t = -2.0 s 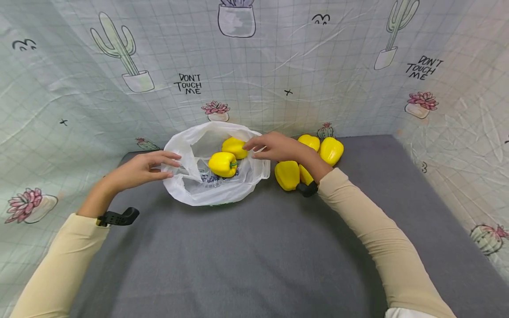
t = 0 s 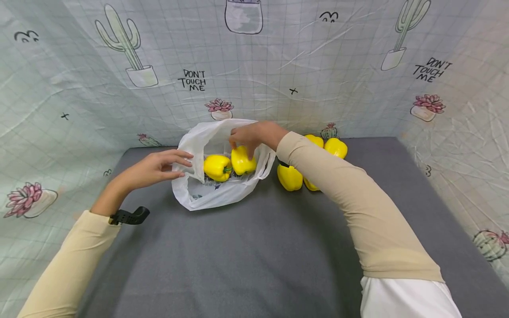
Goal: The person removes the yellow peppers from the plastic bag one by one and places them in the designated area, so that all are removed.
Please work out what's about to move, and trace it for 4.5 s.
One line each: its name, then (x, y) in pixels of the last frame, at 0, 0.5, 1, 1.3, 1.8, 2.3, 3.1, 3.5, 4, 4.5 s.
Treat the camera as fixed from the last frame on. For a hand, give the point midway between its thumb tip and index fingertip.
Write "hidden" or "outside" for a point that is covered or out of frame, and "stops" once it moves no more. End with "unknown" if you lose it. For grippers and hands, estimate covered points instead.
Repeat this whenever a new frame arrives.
yellow bell pepper: (243, 160) (248, 168) (249, 165) (249, 163) (258, 165) (270, 167) (295, 156) (305, 151) (313, 154) (316, 158)
right hand: (240, 156) (244, 171) (243, 172) (242, 169) (247, 170) (264, 171) (287, 164) (296, 159) (304, 158) (309, 155)

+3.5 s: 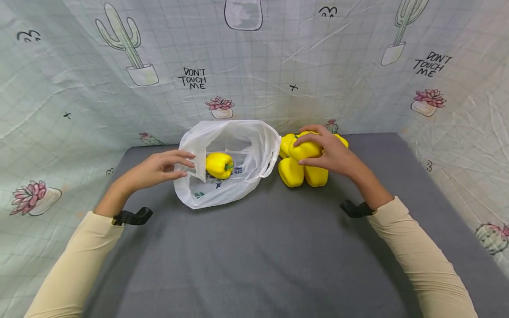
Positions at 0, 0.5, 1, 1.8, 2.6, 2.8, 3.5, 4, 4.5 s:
yellow bell pepper: (306, 148) (314, 150) (317, 154) (321, 157) (328, 159) (330, 159) (341, 163) (344, 166) (344, 167)
right hand: (297, 155) (305, 154) (310, 152) (316, 152) (323, 152) (325, 153) (336, 155) (338, 158) (341, 159)

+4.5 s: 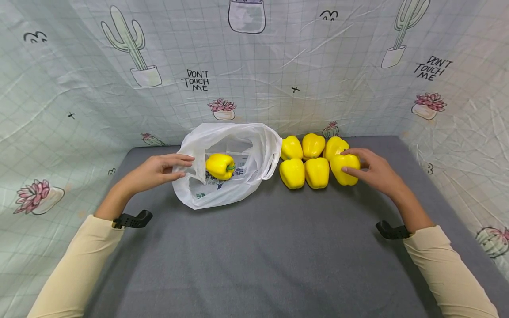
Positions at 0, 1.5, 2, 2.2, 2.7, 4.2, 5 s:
right hand: (341, 161) (339, 159) (341, 160) (342, 160) (343, 160) (343, 156) (330, 153)

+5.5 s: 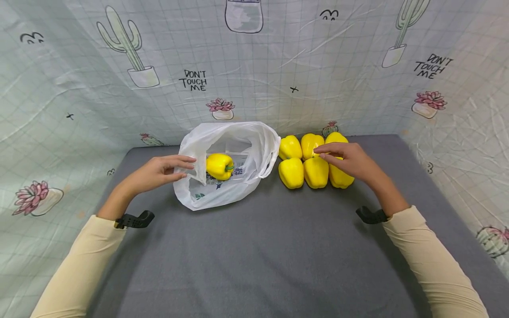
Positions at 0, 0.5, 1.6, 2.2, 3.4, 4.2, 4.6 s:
yellow bell pepper: (220, 166) (220, 166) (220, 166) (220, 166) (223, 168) (230, 170) (235, 171)
right hand: (318, 155) (307, 157) (271, 160) (249, 161) (217, 170) (223, 175) (224, 176)

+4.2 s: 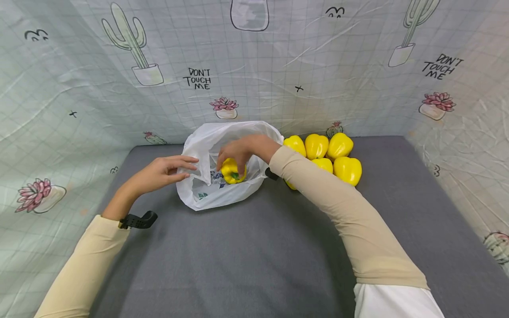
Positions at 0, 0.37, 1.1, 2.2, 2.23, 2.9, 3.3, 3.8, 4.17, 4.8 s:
yellow bell pepper: (233, 170) (238, 170) (238, 169) (251, 161) (251, 162) (263, 167) (266, 169) (277, 174) (280, 176) (287, 181)
right hand: (226, 175) (227, 175) (235, 180) (243, 165) (243, 165) (254, 167) (259, 167) (272, 172) (276, 174) (284, 178)

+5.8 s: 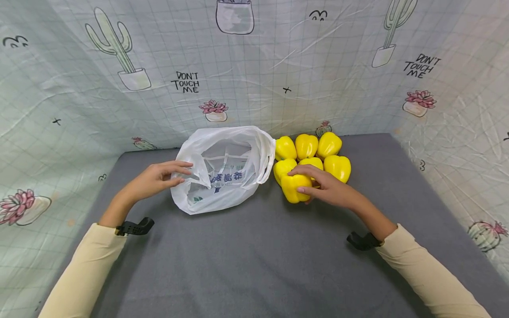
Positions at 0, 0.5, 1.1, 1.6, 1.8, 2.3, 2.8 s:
yellow bell pepper: (297, 187) (297, 189) (294, 199) (293, 201) (296, 202) (308, 203) hidden
right hand: (293, 184) (294, 187) (291, 199) (291, 201) (293, 201) (306, 199) unknown

